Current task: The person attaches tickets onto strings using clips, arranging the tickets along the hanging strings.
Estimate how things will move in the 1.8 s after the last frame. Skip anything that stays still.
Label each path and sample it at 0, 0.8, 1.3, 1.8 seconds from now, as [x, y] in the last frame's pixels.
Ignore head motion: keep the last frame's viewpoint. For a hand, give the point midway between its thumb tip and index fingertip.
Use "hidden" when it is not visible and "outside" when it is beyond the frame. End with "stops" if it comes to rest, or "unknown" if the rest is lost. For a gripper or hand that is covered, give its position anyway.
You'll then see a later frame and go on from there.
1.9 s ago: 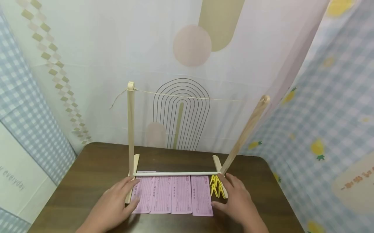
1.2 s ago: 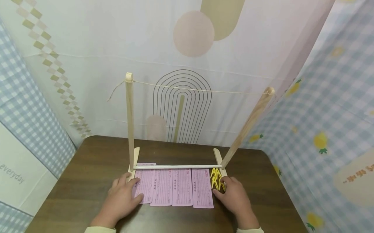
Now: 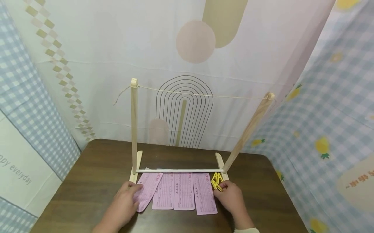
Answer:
pink paper ticket: [148, 190] [139, 198] [150, 180] [152, 142]
yellow plastic clip: [217, 186] [213, 174] [207, 146] [194, 107]
left hand: [142, 192] [131, 193] [142, 176] [146, 149]
right hand: [219, 190] [216, 170] [210, 143] [199, 107]

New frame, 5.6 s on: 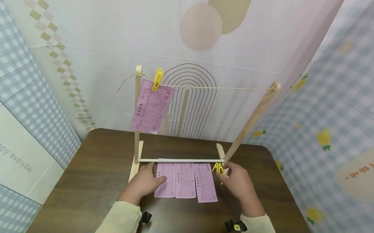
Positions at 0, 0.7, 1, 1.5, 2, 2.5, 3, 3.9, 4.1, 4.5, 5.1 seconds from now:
pink paper ticket: [166, 179] [165, 182] [163, 183] [164, 183] [161, 182] [163, 174] [172, 145] [186, 120] [187, 116] stops
yellow plastic clip: hidden [224, 180] [222, 183] [221, 187] [224, 188] [221, 175] [222, 145] [202, 81] [198, 82] [193, 85] [191, 86]
left hand: [160, 168] [161, 179] [159, 180] [157, 181] [154, 179] [160, 171] [167, 149] [180, 125] [180, 122] [182, 120] [182, 119]
right hand: [222, 171] [226, 184] [227, 188] [226, 192] [228, 187] [226, 172] [228, 145] [208, 76] [203, 76] [197, 80] [194, 81]

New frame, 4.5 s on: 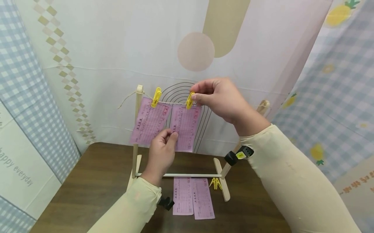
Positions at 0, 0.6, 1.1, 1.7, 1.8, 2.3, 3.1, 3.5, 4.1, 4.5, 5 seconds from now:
pink paper ticket: [183, 197] [183, 197] [183, 197] [183, 197] [183, 197] [183, 197] [179, 195] [178, 195] [176, 195] [175, 193] [185, 183]
yellow plastic clip: [190, 100] [188, 101] [187, 101] [184, 107] stops
yellow plastic clip: [213, 183] [213, 183] [213, 183] [213, 183] [213, 183] [213, 183] [212, 180] [212, 184] [211, 185] [211, 182] [215, 175]
left hand: [179, 133] [179, 132] [179, 132] [176, 136] [175, 138] [179, 173] [176, 189] [174, 189] [171, 183] [172, 190] [181, 184]
right hand: [193, 96] [190, 97] [189, 97] [203, 118] [206, 128] [214, 168] [213, 186] [212, 187] [212, 191] [215, 186] [218, 172]

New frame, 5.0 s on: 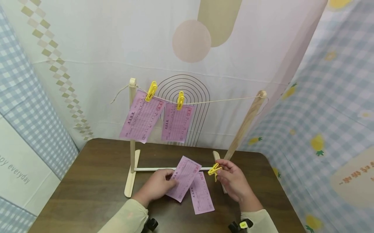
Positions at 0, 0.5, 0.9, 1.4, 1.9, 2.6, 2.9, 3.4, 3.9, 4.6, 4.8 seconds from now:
pink paper ticket: [183, 178] [190, 168] [196, 163] [204, 138] [208, 128] [206, 128] [208, 127] [206, 127] [205, 127] [205, 127] [204, 124]
yellow plastic clip: [214, 170] [216, 154] [224, 135] [225, 102] [215, 95] [213, 100] [213, 98] [211, 102] stops
left hand: [180, 179] [186, 169] [192, 162] [199, 139] [202, 130] [202, 127] [203, 128] [202, 127] [201, 127] [199, 133] [196, 142]
right hand: [217, 166] [219, 152] [227, 135] [230, 99] [218, 90] [216, 94] [216, 93] [213, 97] [212, 98] [222, 112] [224, 134]

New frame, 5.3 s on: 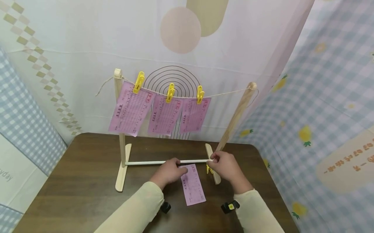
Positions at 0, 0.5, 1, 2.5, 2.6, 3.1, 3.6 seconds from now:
pink paper ticket: [192, 184] [190, 187] [180, 187] [188, 165] [190, 162] [209, 145] [225, 128]
yellow plastic clip: [209, 170] [208, 168] [206, 174] [212, 173] [215, 168] [243, 124] [250, 88]
left hand: [185, 165] [187, 175] [182, 173] [187, 161] [189, 156] [201, 138] [214, 122]
right hand: [211, 160] [209, 171] [208, 177] [216, 174] [218, 167] [242, 120] [246, 85]

